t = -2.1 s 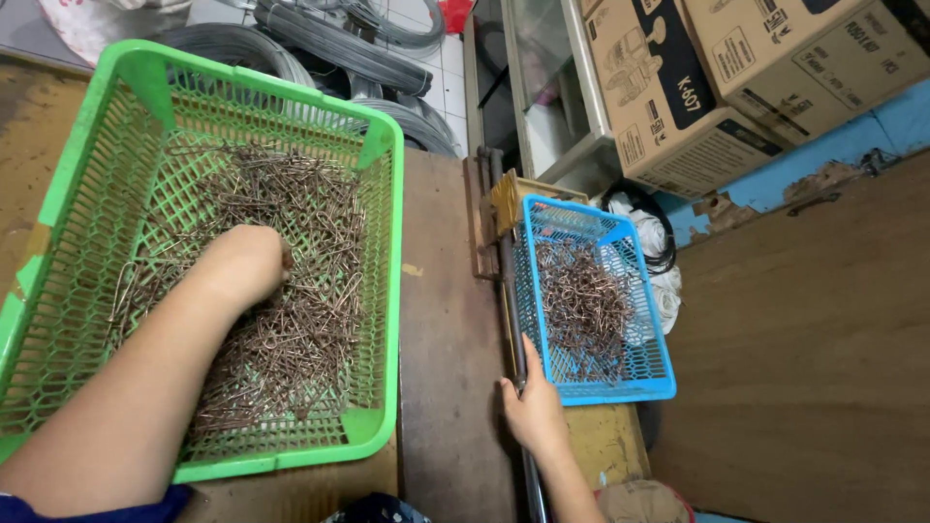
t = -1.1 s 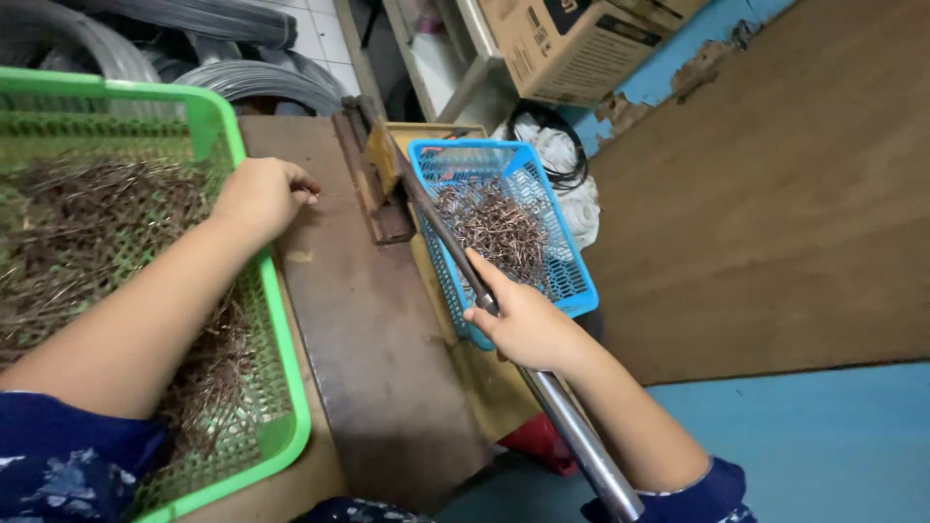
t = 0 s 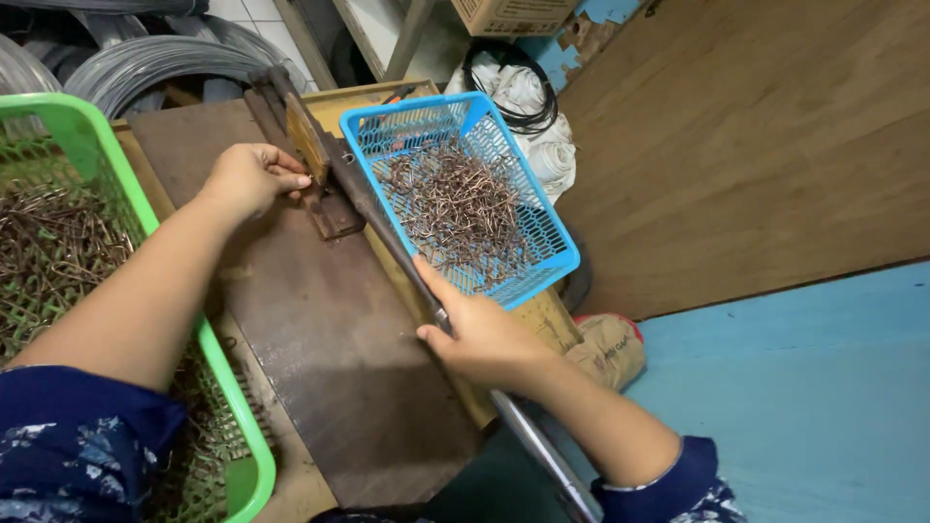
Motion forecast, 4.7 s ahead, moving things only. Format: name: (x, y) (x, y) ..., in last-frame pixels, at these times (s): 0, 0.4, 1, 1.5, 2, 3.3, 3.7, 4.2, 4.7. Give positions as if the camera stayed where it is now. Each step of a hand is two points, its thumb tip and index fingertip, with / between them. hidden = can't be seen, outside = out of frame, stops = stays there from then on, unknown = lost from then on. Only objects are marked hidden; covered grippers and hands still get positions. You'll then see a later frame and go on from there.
long metal lever of the wire bending press: (432, 301) (410, 309) (407, 305) (400, 300) (402, 304) (433, 297) (451, 257) (431, 302) (406, 310)
U-shaped copper wire piece: (325, 171) (329, 170) (323, 181) (323, 181) (323, 181) (312, 190) (322, 196) (295, 224) (309, 190)
left hand: (309, 183)/(301, 170) (308, 186)/(303, 173) (463, 277)/(456, 244) (465, 283)/(449, 255) (459, 289)/(451, 259) (288, 185)/(292, 182) (303, 199)/(298, 210) (271, 220)/(277, 235) (302, 170)/(303, 122)
right hand: (424, 337)/(414, 257) (409, 350)/(405, 281) (404, 352)/(416, 320) (407, 348)/(425, 333) (404, 339)/(426, 340) (431, 338)/(423, 249) (443, 289)/(431, 204) (425, 340)/(418, 256) (403, 356)/(408, 289)

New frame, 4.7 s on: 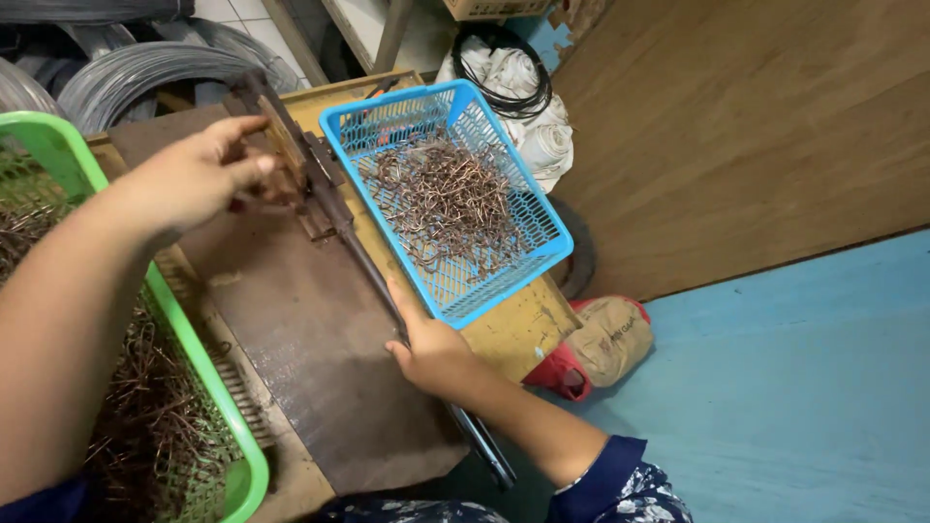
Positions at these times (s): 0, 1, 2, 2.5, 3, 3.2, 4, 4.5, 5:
U-shaped copper wire piece: (270, 186) (115, 335) hidden hidden hidden hidden hidden hidden hidden
left hand: (271, 167)/(271, 119) (193, 304)/(191, 277) (135, 342)/(87, 311) (107, 321)/(80, 300) (90, 296)/(61, 257) (31, 292)/outside (4, 291)/(23, 277) (42, 299)/(30, 275) (101, 304)/(97, 279)
right hand: (389, 346)/(391, 280) (407, 320)/(412, 259) (396, 329)/(402, 270) stops

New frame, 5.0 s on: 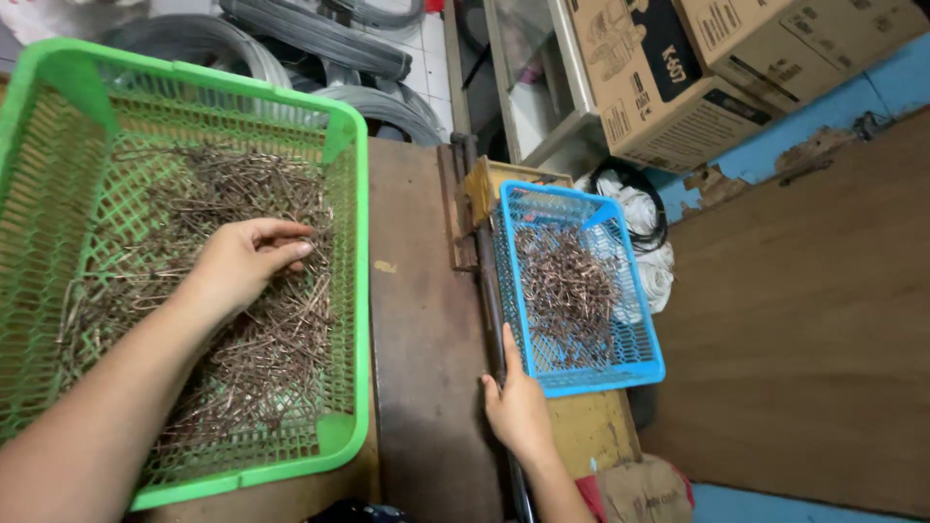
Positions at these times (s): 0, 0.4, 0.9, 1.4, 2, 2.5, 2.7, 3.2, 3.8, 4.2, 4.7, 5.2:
long metal lever of the wire bending press: (497, 346) (498, 350) (513, 351) (534, 338) (524, 338) (512, 334) (508, 338) (504, 347) (493, 347) stops
U-shaped copper wire piece: (315, 244) (462, 231) (469, 217) (481, 211) (500, 209) (491, 216) (491, 216) (491, 216) (491, 216) (491, 216) (491, 216) (484, 220)
left hand: (309, 251)/(313, 233) (402, 245)/(406, 234) (425, 223)/(432, 217) (437, 217)/(435, 211) (449, 219)/(445, 214) (423, 217)/(419, 187) (502, 246)/(516, 213) (553, 329)/(556, 293) (549, 335)/(552, 304) stops
right hand: (486, 379)/(509, 325) (484, 382)/(510, 325) (498, 382)/(514, 319) (521, 374)/(530, 308) (507, 369)/(517, 314) (499, 362)/(513, 315) (493, 361)/(506, 324) (482, 379)/(510, 345) (479, 381)/(500, 359) (475, 377)/(498, 363) (473, 377)/(496, 362) (475, 375)/(500, 356)

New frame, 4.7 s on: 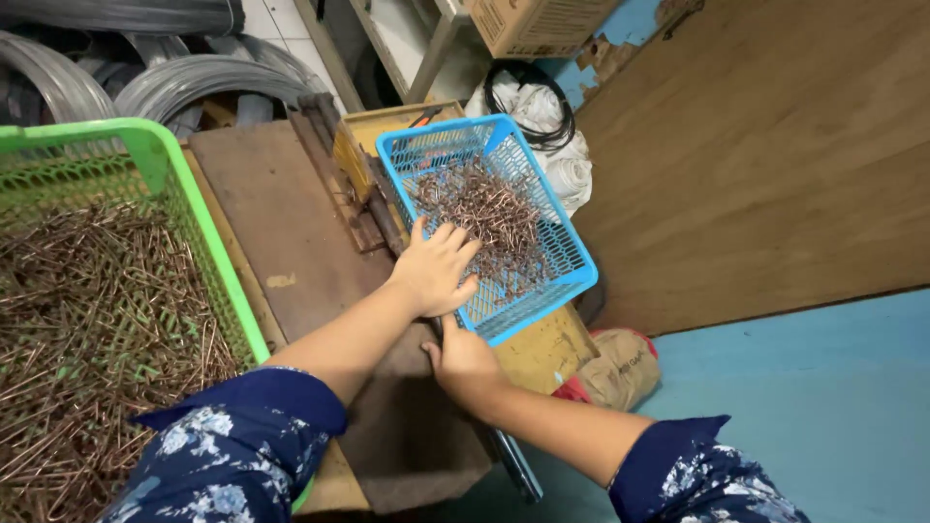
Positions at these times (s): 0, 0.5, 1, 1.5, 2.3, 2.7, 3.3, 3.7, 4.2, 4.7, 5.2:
long metal lever of the wire bending press: (433, 318) (437, 318) (440, 318) (439, 318) (477, 300) (443, 321) (438, 320) stops
U-shaped copper wire piece: (363, 212) (361, 211) (358, 209) (356, 208) (377, 260) hidden hidden hidden hidden hidden hidden
left hand: (475, 281)/(479, 243) (480, 286)/(477, 247) (340, 192)/(331, 163) (339, 192)/(334, 193) (366, 248)/(365, 247) (289, 258)/(282, 268) (330, 309)/(299, 239) (237, 326)/(226, 301) (230, 371)/(198, 295) (211, 368)/(216, 331) (220, 332)/(201, 329)
right hand: (425, 346)/(444, 321) (426, 345)/(445, 316) (432, 349)/(447, 294) (432, 347)/(445, 292) (459, 329)/(460, 258) (429, 350)/(439, 294) (428, 348)/(436, 295) (430, 343)/(441, 297) (433, 327)/(447, 287) (434, 328)/(450, 291) (431, 329)/(443, 294)

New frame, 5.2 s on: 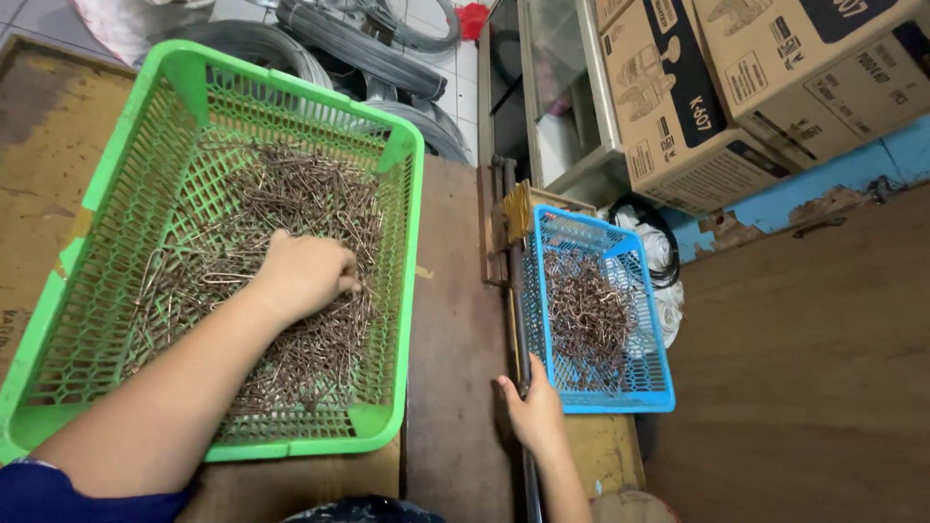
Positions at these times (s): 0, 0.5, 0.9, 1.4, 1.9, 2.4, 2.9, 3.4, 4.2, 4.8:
left hand: (360, 289)/(345, 281) (342, 344)/(333, 284) (320, 301)/(325, 299) (353, 257)/(364, 235) (370, 302)/(365, 290) (362, 248)/(341, 241) (326, 304)/(326, 296) (331, 317)/(322, 302) (337, 312)/(328, 317) (341, 254)/(346, 235)

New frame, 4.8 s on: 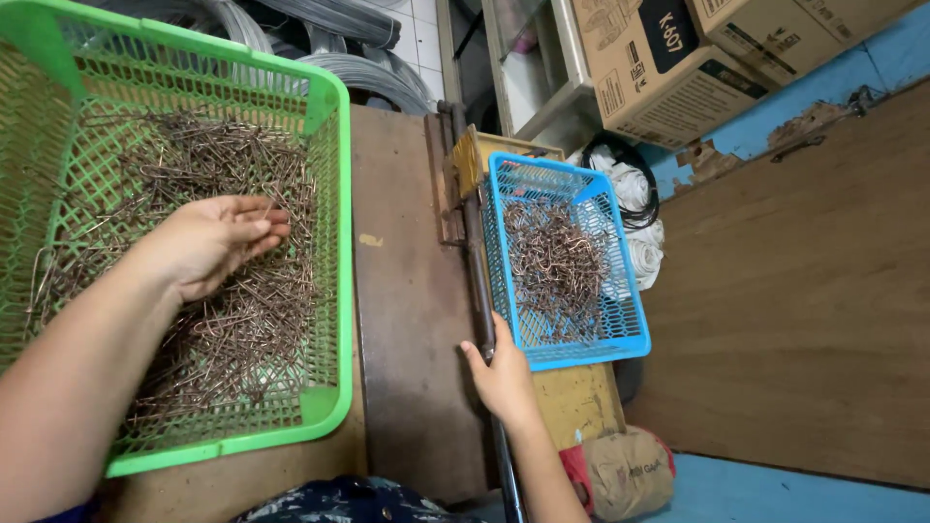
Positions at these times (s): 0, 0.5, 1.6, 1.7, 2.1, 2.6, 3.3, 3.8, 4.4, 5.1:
long metal lever of the wire bending press: (487, 328) (487, 330) (513, 319) (506, 320) (501, 318) (505, 316) (501, 321) (498, 327) (488, 326) (484, 331)
U-shaped copper wire piece: (273, 215) (378, 247) (464, 193) (464, 193) (468, 195) (473, 191) (496, 190) stops
left hand: (264, 227)/(272, 205) (349, 246)/(350, 240) (441, 197)/(439, 202) (438, 198)/(435, 203) (443, 191)/(449, 204) (434, 190)/(435, 193) (522, 245)/(532, 233) (551, 303)/(553, 268) (538, 311)/(550, 278) (536, 318)/(555, 280)
right hand: (466, 346)/(489, 314) (472, 358)/(493, 298) (491, 348)/(510, 286) (487, 347)/(505, 288) (486, 346)/(503, 290) (488, 342)/(505, 285) (485, 341)/(499, 299) (476, 351)/(501, 316) (475, 351)/(496, 333) (470, 358)/(492, 339)

